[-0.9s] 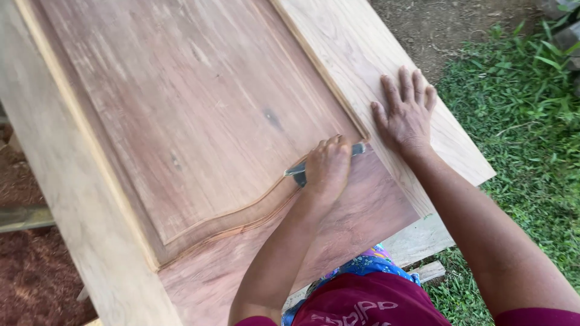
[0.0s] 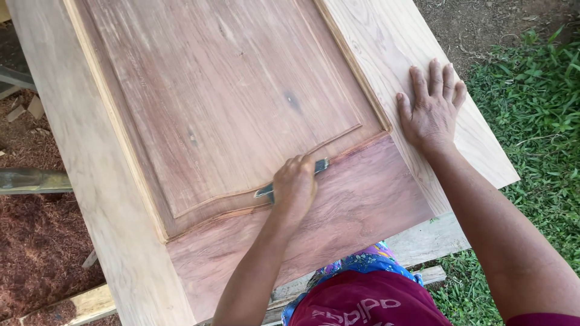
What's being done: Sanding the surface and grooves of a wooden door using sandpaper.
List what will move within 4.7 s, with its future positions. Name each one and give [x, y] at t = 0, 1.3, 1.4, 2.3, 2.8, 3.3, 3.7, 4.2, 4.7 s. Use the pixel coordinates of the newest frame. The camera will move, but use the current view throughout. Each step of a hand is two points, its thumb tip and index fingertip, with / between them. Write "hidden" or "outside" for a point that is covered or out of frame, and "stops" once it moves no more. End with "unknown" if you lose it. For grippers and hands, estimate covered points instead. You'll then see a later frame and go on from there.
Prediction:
folded dark sandpaper: [291, 180] [315, 160] [312, 159] [317, 159] [316, 163] [311, 196] [249, 210] [278, 198] [289, 190]
left hand: [309, 172]/[313, 163] [332, 153]/[331, 145] [330, 152]/[330, 145] [335, 152]/[339, 148] [333, 153]/[335, 154] [325, 185]/[329, 178] [263, 201]/[271, 198] [290, 195]/[294, 194] [298, 188]/[305, 187]
right hand: [401, 94]/[416, 68] [398, 94]/[412, 67] [398, 93]/[412, 67] [399, 92]/[414, 65] [400, 92]/[415, 66] [398, 95]/[410, 69] [400, 97]/[413, 73] [403, 101]/[417, 75] [401, 104]/[413, 80]

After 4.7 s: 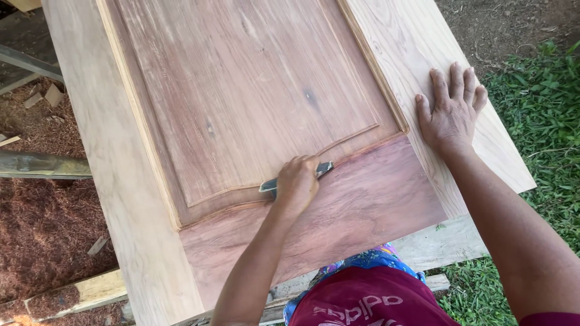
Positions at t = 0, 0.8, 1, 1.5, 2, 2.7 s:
folded dark sandpaper: [295, 178] [282, 189] [267, 197] [254, 199] [261, 203] [215, 212]
left hand: [305, 176]/[312, 176] [293, 187]/[308, 184] [284, 197]/[290, 192] [264, 201]/[275, 206] [275, 202]/[278, 206] [223, 208]/[235, 206]
right hand: [420, 97]/[436, 72] [416, 96]/[431, 71] [414, 97]/[430, 72] [413, 99]/[427, 74] [414, 104]/[427, 79] [409, 103]/[421, 82]

